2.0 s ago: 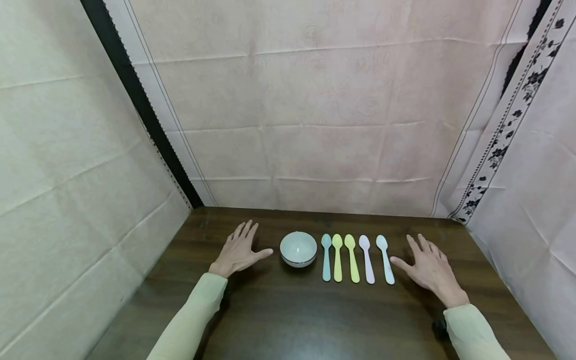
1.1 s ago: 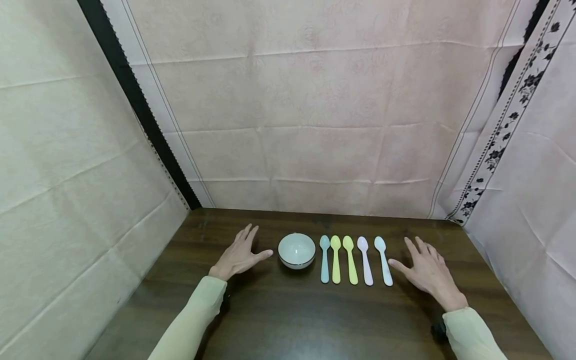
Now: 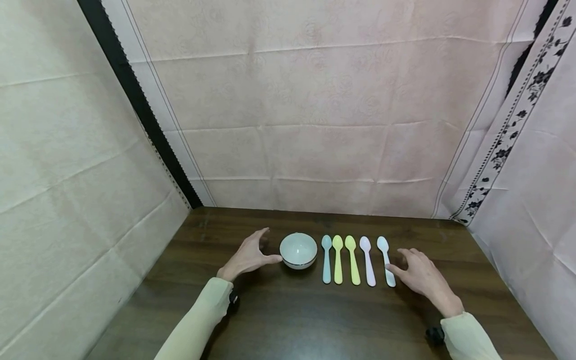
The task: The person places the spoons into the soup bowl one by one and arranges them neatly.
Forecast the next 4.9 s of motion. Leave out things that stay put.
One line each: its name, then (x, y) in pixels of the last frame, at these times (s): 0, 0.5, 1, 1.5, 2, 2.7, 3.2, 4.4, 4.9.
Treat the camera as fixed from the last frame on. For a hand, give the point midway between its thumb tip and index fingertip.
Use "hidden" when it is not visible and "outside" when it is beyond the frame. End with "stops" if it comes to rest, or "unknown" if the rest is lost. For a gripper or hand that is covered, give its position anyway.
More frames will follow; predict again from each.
pale blue plastic spoon: (386, 260) (386, 260) (386, 260) (386, 260) (386, 260) (384, 259) (388, 253) (383, 247) (378, 245)
left hand: (273, 242) (279, 244) (282, 245) (287, 247) stops
right hand: (391, 259) (391, 271) (390, 277) (388, 277) (387, 278) (386, 276) (391, 265) (392, 255) (388, 253)

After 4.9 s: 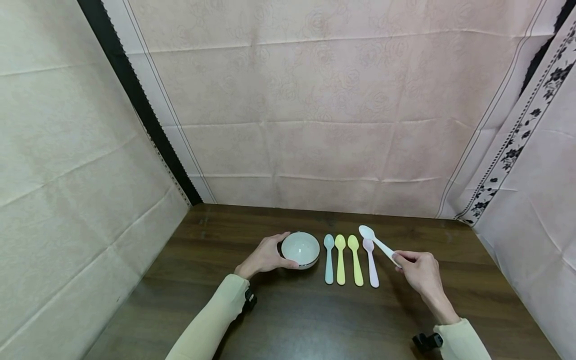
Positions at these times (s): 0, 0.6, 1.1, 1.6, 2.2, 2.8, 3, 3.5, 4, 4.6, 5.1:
pale blue plastic spoon: (382, 246) (371, 246) (363, 246) (354, 244) (343, 246) (333, 249) (329, 250) (324, 252) (321, 252) (318, 252) (315, 251)
right hand: (392, 254) (384, 251) (376, 251) (368, 248) (356, 250) (348, 251) (345, 251) (338, 251) (335, 250) (329, 250) (328, 246)

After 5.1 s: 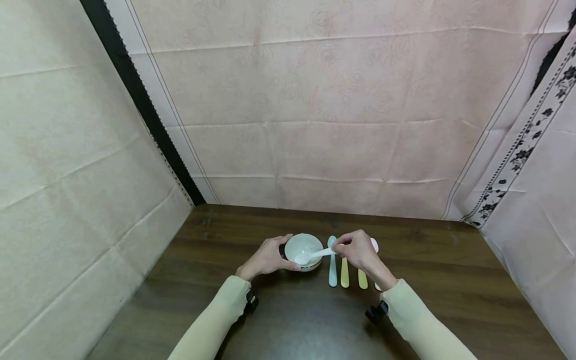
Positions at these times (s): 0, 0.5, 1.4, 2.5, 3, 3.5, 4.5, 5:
right hand: (332, 247) (330, 244) (326, 235) (326, 229) (335, 231) (345, 238) (369, 259) (371, 269)

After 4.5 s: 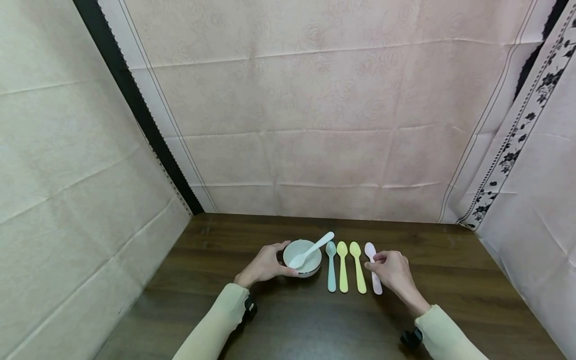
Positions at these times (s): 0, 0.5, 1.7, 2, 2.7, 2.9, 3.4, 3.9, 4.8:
right hand: (368, 263) (370, 273) (373, 283) (373, 285) (372, 285) (372, 285) (373, 283) (375, 282) (376, 278)

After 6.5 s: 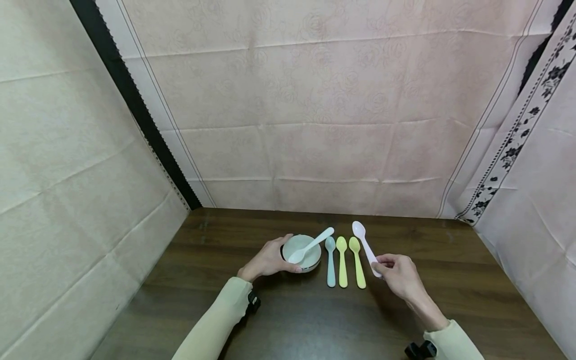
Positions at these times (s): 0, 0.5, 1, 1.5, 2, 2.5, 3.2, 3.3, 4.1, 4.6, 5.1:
pale pink plastic spoon: (367, 248) (363, 248) (359, 249) (354, 250) (347, 251) (341, 248) (335, 248) (334, 249) (326, 250) (321, 252) (318, 253)
right hand: (371, 264) (369, 261) (366, 260) (364, 258) (358, 255) (355, 252) (349, 252) (349, 252) (342, 251) (337, 252) (332, 250)

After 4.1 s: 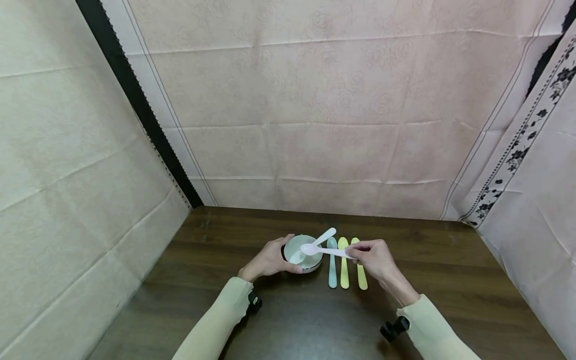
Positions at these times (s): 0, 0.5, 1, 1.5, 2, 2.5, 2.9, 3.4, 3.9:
pale pink plastic spoon: (328, 251) (323, 253) (319, 253) (316, 253) stops
right hand: (344, 252) (339, 252) (334, 251) (330, 248) (330, 243) (330, 240) (330, 240) (334, 245) (342, 250)

